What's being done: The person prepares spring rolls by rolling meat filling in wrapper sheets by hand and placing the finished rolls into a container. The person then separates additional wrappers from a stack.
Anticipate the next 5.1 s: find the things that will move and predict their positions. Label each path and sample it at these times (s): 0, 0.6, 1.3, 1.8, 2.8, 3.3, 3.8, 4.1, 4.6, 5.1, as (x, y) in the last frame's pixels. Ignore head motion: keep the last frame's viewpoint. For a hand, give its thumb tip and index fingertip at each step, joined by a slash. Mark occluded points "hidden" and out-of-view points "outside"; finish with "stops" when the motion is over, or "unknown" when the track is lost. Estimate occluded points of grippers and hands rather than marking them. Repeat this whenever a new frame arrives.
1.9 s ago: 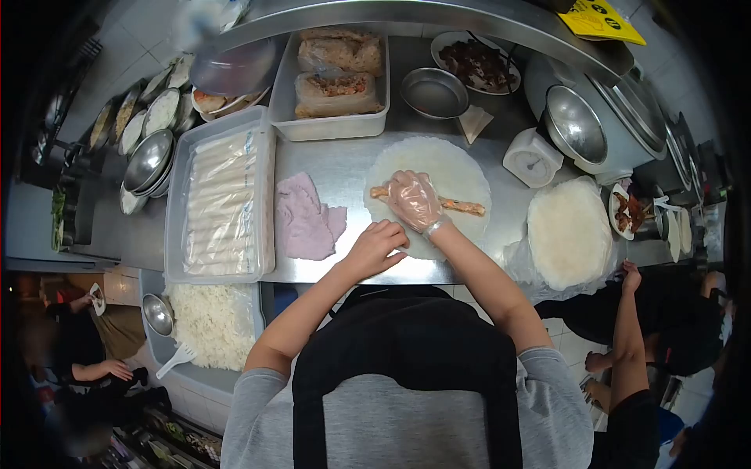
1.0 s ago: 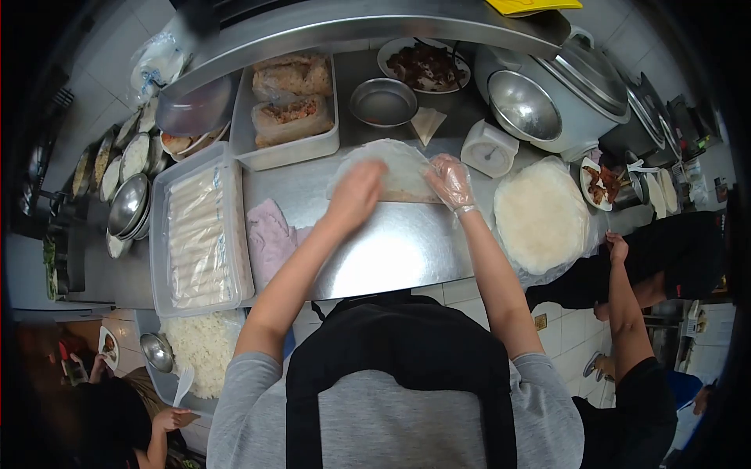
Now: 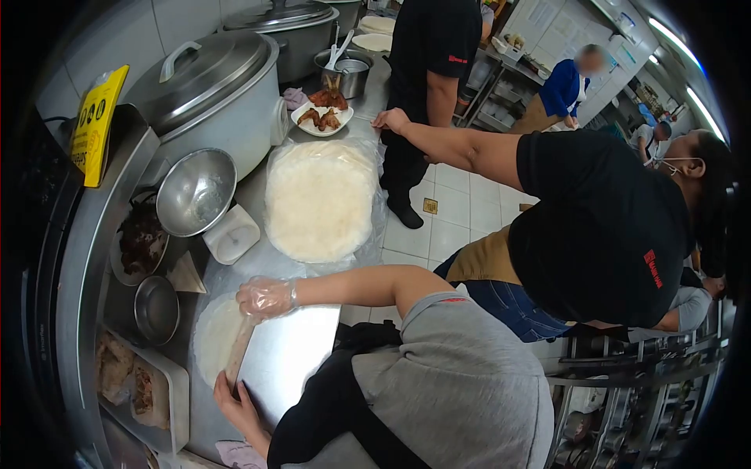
spring roll wrapper with meat filling: (232, 342) (232, 344) (231, 346) (228, 352) (234, 344) (230, 350) (234, 351) (234, 352) (232, 360) (234, 351)
left hand: (238, 381)/(222, 370) (246, 360)/(231, 353) (235, 383)/(221, 378) (241, 370)/(227, 367) (262, 313)/(247, 310) (267, 313)/(252, 310) (253, 344)/(238, 345) (256, 335)/(241, 336) (243, 376)/(224, 375) (243, 371)/(229, 370)
right hand: (256, 321)/(251, 311) (255, 330)/(240, 320) (258, 317)/(247, 307) (242, 342)/(239, 332) (212, 311)/(216, 300) (213, 318)/(217, 305) (201, 338)/(202, 326) (202, 337)/(203, 328) (202, 368)/(205, 361) (201, 359)/(201, 353)

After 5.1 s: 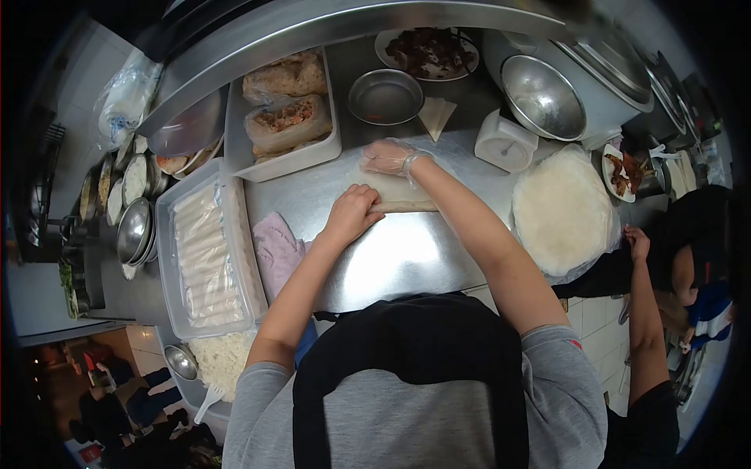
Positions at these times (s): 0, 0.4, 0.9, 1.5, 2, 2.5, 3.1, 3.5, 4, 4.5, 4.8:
left hand: (382, 214)/(375, 199) (395, 215)/(387, 201) (403, 214)/(396, 200) (420, 215)/(415, 201) (374, 218)/(368, 203) (373, 218)/(367, 204) (386, 219)/(378, 203) (425, 216)/(419, 198) (443, 215)/(437, 199) (468, 215)/(460, 199) (390, 217)/(383, 202)
right hand: (367, 165)/(369, 161) (369, 168)/(375, 166) (367, 166)/(379, 170) (368, 169)/(368, 164) (366, 170)/(362, 159) (368, 169)/(367, 163) (408, 160)/(413, 159) (398, 162)/(407, 164) (397, 164)/(410, 164) (396, 164)/(401, 166) (402, 171)/(401, 166)

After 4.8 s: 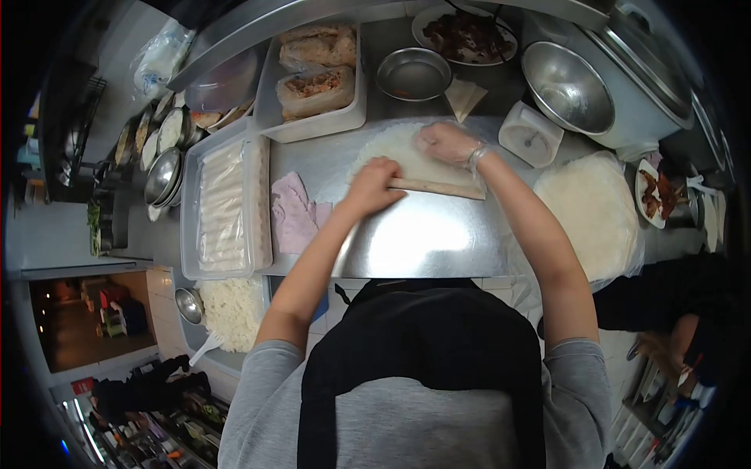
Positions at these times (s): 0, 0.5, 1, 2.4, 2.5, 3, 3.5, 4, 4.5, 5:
spring roll wrapper with meat filling: (418, 178) (413, 178) (416, 172) (422, 157) (421, 156) (424, 153) (416, 191) (410, 190) stops
left hand: (402, 191)/(396, 176) (370, 186)/(368, 171) (366, 167)/(369, 159) (402, 150)/(406, 142) (401, 146)/(406, 137) (411, 157)/(420, 145) (401, 197)/(412, 183) (423, 223)/(423, 192) (423, 222)/(423, 184) (424, 222)/(424, 185)
right hand: (419, 147)/(420, 143) (458, 190)/(464, 179) (472, 178)/(481, 172) (473, 157)/(478, 156) (473, 154)/(479, 152) (453, 163)/(454, 153) (448, 198)/(449, 188) (387, 181)/(398, 180) (254, 342)/(258, 314) (401, 65)/(412, 58)

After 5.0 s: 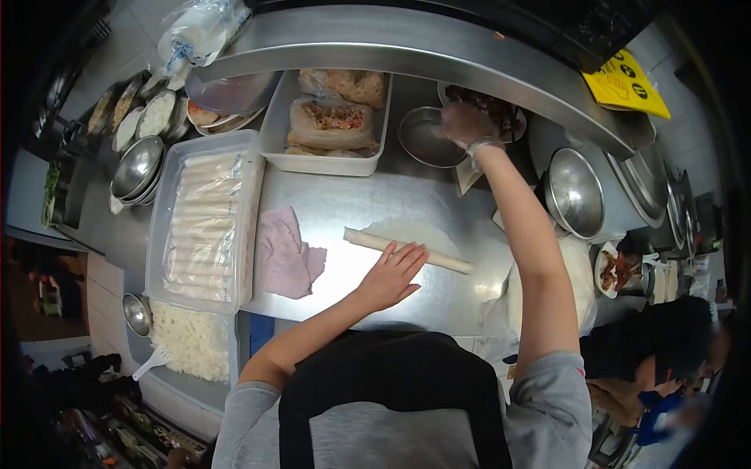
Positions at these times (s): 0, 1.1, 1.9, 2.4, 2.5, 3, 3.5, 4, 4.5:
right hand: (433, 130)/(443, 125) (412, 225)/(421, 212) (395, 232)/(409, 213) (387, 230)/(398, 207) (391, 224)/(404, 203) (454, 253)/(467, 236) (449, 178)/(460, 170) (440, 143)/(454, 137) (444, 249)/(457, 239)

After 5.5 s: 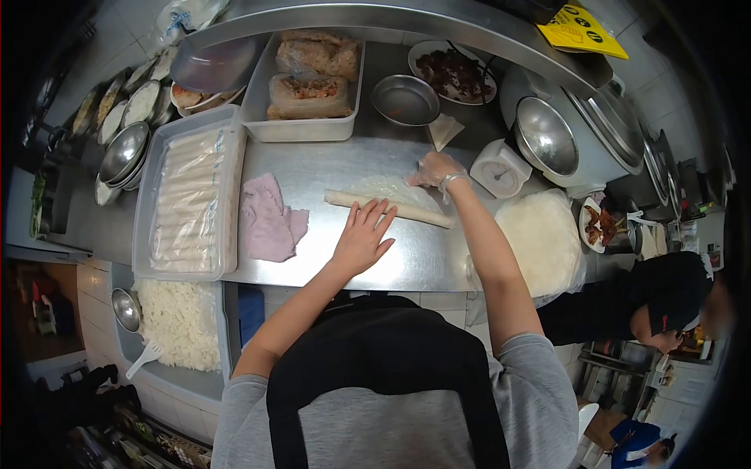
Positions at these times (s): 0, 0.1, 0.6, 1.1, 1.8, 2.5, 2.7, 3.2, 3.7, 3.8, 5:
spring roll wrapper with meat filling: (391, 206) (391, 206) (390, 206) (389, 208) (397, 191) (400, 179) (390, 208) (385, 220) (438, 196) (434, 183) (411, 166)
right hand: (411, 178)/(431, 173) (421, 188)/(436, 176) (389, 190)/(404, 171) (415, 185)/(425, 174) (410, 196)/(410, 189) (416, 180)/(413, 175) (405, 209)/(404, 204) (459, 200)/(459, 196) (488, 218)/(490, 206) (484, 214)/(490, 194) (445, 161)/(448, 137)

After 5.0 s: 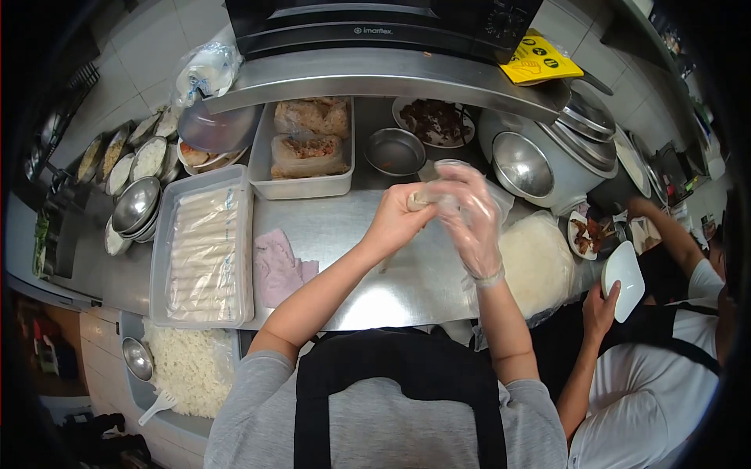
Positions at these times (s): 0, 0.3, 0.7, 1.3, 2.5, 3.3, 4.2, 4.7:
spring roll wrapper with meat filling: (408, 211) (409, 200) (406, 202) (403, 209) (384, 215) (374, 240) (366, 182) (356, 207)
left hand: (437, 208)/(439, 207) (433, 197)/(429, 199) (435, 200)/(431, 200) (435, 217)/(441, 199) (413, 200)/(408, 194) (430, 216)/(430, 204) (321, 113)/(351, 108) (288, 142)/(328, 134)
right hand: (435, 203)/(435, 184) (414, 223)/(417, 192) (421, 201)/(418, 183) (397, 216)/(404, 191) (382, 203)/(388, 187) (390, 228)/(387, 198) (382, 232)/(370, 191) (358, 219)/(356, 221)

